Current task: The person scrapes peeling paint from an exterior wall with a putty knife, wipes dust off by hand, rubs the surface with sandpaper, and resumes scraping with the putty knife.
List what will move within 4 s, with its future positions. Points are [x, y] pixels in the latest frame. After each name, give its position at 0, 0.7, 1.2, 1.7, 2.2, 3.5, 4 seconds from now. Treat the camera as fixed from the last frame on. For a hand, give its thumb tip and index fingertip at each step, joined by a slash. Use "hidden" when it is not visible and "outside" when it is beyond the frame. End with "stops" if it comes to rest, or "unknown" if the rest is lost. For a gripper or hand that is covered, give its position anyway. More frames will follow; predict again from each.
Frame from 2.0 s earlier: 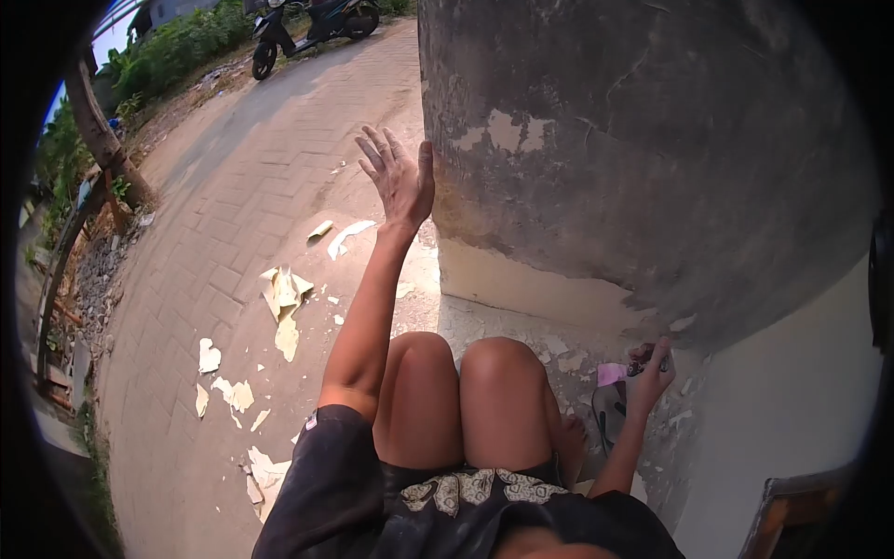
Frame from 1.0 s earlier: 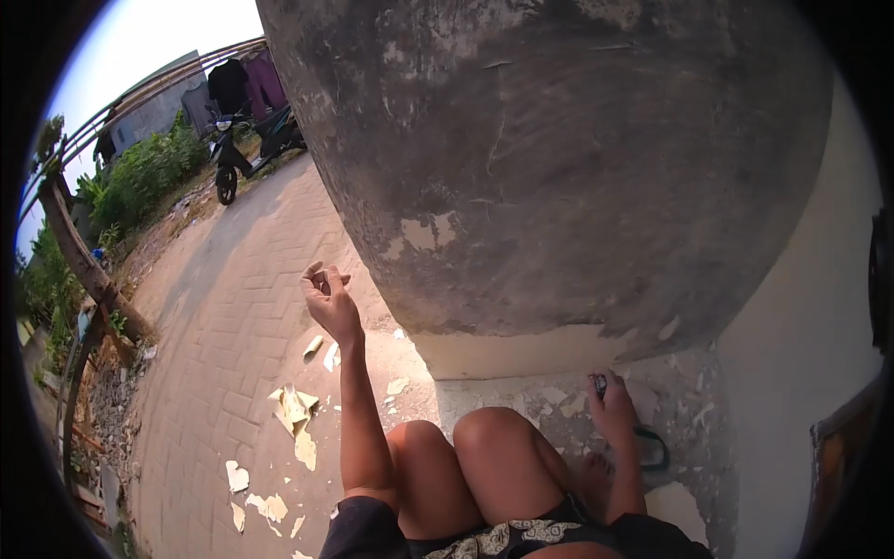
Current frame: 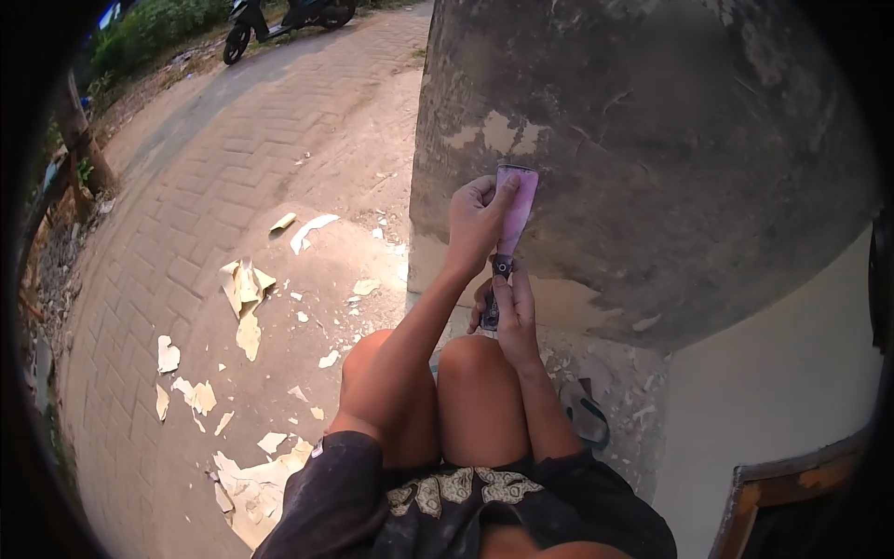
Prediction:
putty knife with pink blade and black handle: [506, 246] [505, 232] [503, 234] [504, 230] [509, 226] [521, 220] [522, 223]
left hand: [513, 180]/[516, 190] [518, 166]/[513, 181] [513, 164]/[510, 182] [515, 157]/[510, 179] [519, 156]/[515, 177] [531, 164]/[523, 191] [531, 161]/[524, 189]
right hand: [502, 274]/[491, 261] [496, 247]/[481, 260] [495, 246]/[480, 262] [496, 247]/[481, 262] [500, 241]/[485, 258] unknown

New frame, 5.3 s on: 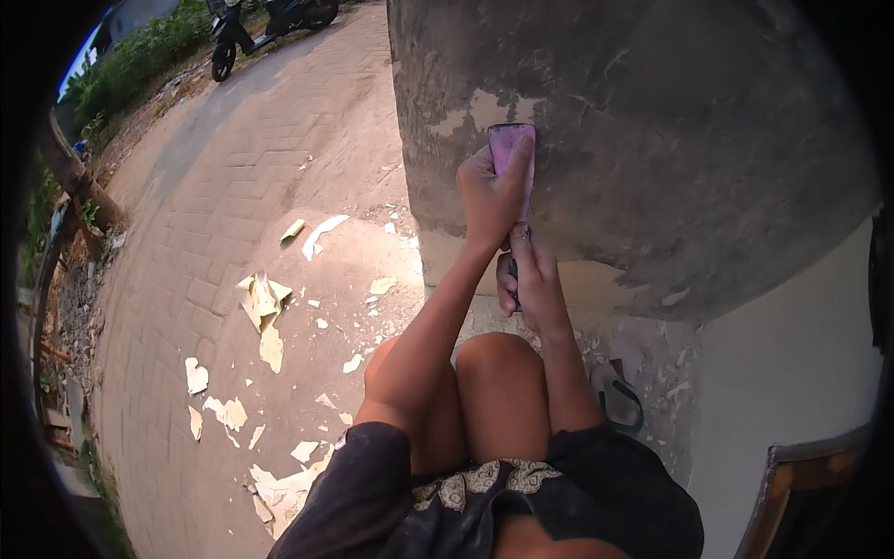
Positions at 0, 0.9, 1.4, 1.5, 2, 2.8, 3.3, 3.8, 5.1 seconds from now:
putty knife with pink blade and black handle: [522, 212] [520, 199] [519, 210] [523, 218] [523, 206] [526, 208] [523, 202] [523, 196] [568, 374]
left hand: [526, 141]/[524, 173] [520, 128]/[520, 162] [523, 133]/[521, 163] [523, 136]/[522, 166] [525, 130]/[523, 165] [525, 131]/[527, 163] [527, 125]/[526, 159] [532, 119]/[530, 158] [493, 144]/[479, 98]
right hand: [519, 227]/[502, 251] [517, 216]/[503, 242] [518, 222]/[502, 249] [521, 226]/[504, 253] [524, 219]/[505, 246] [527, 219]/[510, 250] [528, 216]/[508, 247] [528, 213]/[510, 242] [573, 395]/[575, 396]

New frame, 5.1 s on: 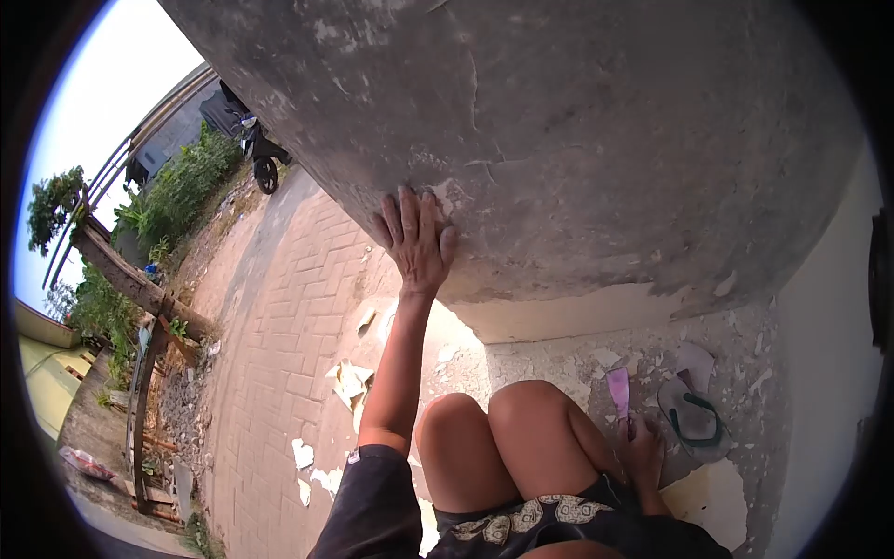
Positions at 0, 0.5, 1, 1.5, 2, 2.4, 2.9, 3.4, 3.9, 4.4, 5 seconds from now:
putty knife with pink blade and black handle: [622, 404] [627, 411] [631, 425] [613, 434] [623, 424] [629, 418] [636, 411] [633, 412] [452, 334] [417, 305] [428, 306]
left hand: [447, 227]/[415, 195] [493, 237]/[471, 195] [402, 235]/[364, 236] [445, 239]/[387, 225] [301, 283]/[260, 302] [254, 383]/[240, 377] [409, 282]/[368, 259] [457, 262]/[408, 240] [391, 267]/[403, 261] [406, 249]/[424, 254] [412, 248]/[431, 260]
right hand: [628, 425]/[634, 424] [624, 430]/[639, 416] [633, 439]/[644, 429] [617, 378]/[625, 376] [622, 418]/[633, 400] [611, 420]/[619, 403] [636, 427]/[644, 414] [633, 428]/[645, 405] [464, 332]/[468, 316] [417, 296]/[420, 315] [427, 296]/[431, 312]

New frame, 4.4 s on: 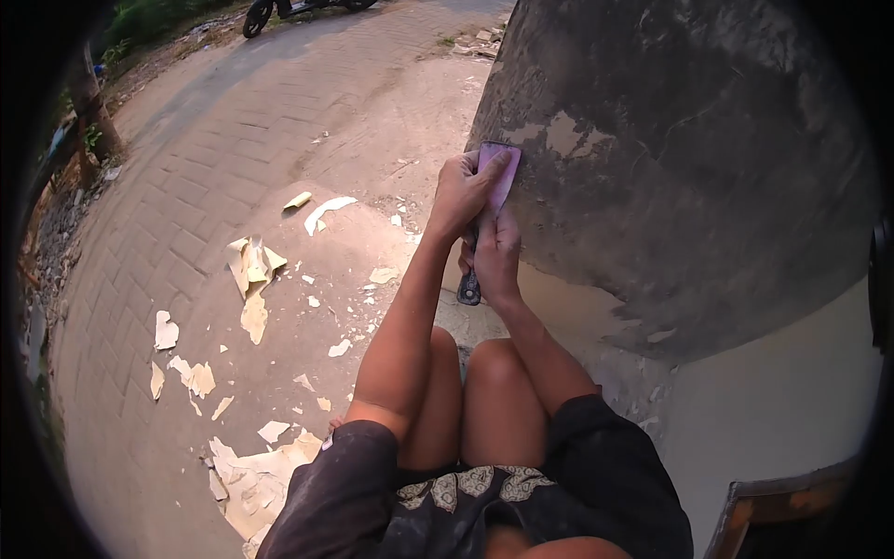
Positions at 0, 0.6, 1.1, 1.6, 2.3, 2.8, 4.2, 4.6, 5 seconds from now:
putty knife with pink blade and black handle: [490, 212] [501, 220] [505, 215] [506, 202] [512, 213] [511, 213] [583, 404] [578, 437] [578, 437]
folded sheet of sandpaper: [604, 386] [604, 386] [604, 386] [604, 386] [604, 386] [604, 386] [604, 386] [604, 386] [631, 395]
left hand: [506, 153]/[504, 169] [511, 156]/[509, 178] [509, 152]/[507, 177] [509, 141]/[509, 165] [513, 150]/[507, 182] [512, 148]/[510, 169] [529, 181]/[497, 125] [534, 189]/[519, 143] [480, 171]/[455, 161]
right hand: [488, 204]/[474, 224] [495, 209]/[484, 227] [498, 207]/[485, 220] [500, 196]/[486, 208] [502, 206]/[495, 222] [502, 202]/[493, 214] [581, 410]/[582, 412] [600, 400]/[607, 397] [626, 388]/[635, 389]

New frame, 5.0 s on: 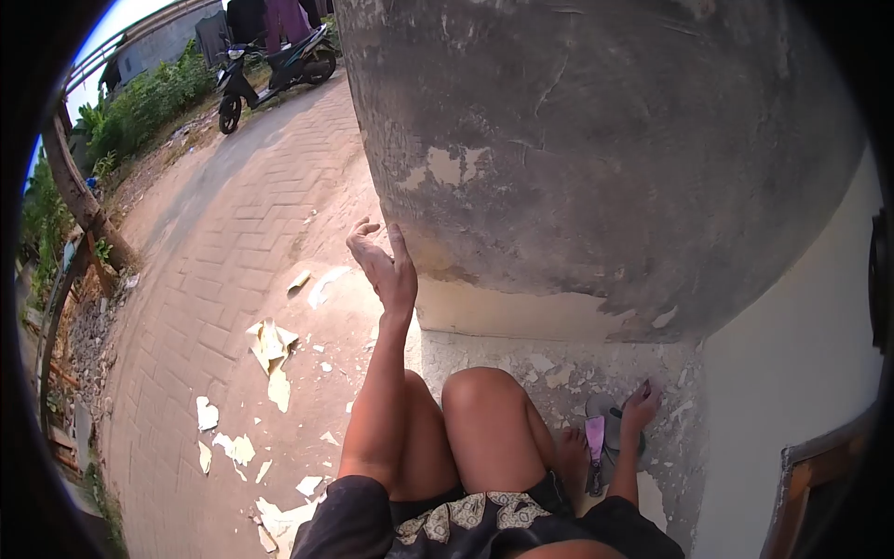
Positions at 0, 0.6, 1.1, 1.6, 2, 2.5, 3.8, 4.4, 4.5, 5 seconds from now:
folded sheet of sandpaper: [647, 389] [488, 151] [454, 169] [394, 223] [403, 230] [433, 178] [489, 129] [562, 154] [546, 147] [483, 132]
left hand: [392, 226]/[374, 223] [372, 233]/[379, 233] [350, 241]/[359, 239] [338, 242]/[348, 238] [332, 244]/[343, 242] [331, 239]/[340, 240] [350, 234]/[359, 239] [313, 165]/[305, 175] [343, 145]/[328, 158] [412, 195]/[380, 136]
right hand: [639, 384]/[650, 381] [429, 188]/[447, 151] [417, 215]/[427, 158] [391, 271]/[373, 219] [400, 268]/[390, 216] [416, 229]/[418, 171] [464, 164]/[464, 110] [521, 195]/[542, 131] [504, 185]/[525, 124] [437, 159]/[456, 105]

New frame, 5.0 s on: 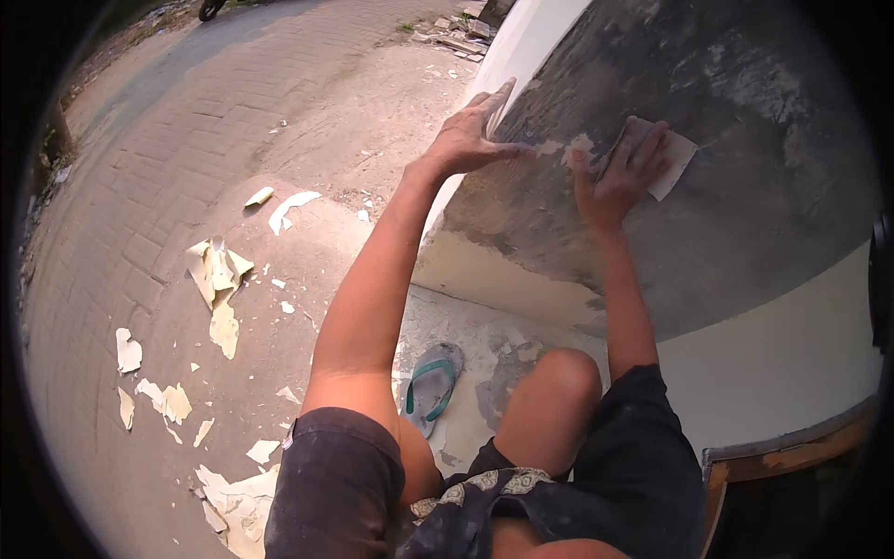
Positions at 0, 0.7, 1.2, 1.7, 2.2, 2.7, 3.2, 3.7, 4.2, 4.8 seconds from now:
folded sheet of sandpaper: [651, 158] [656, 147] [565, 168] [597, 178] [591, 177] [579, 163] [610, 172] [655, 245] [665, 249] [614, 210]
left hand: [535, 162]/[505, 82] [528, 119]/[510, 80] [519, 97]/[517, 103] [504, 82]/[522, 108] [500, 78]/[525, 104] [493, 72]/[522, 98] [495, 74]/[516, 99] [549, 163]/[507, 62] [563, 98]/[547, 55] [615, 222]/[604, 174]
right hand: [590, 148]/[632, 118] [607, 146]/[618, 115] [523, 171]/[536, 140] [544, 170]/[558, 145] [556, 167]/[576, 143] [535, 163]/[543, 136] [572, 157]/[594, 138] [647, 243]/[658, 233] [660, 255]/[651, 238] [644, 230]/[604, 193]

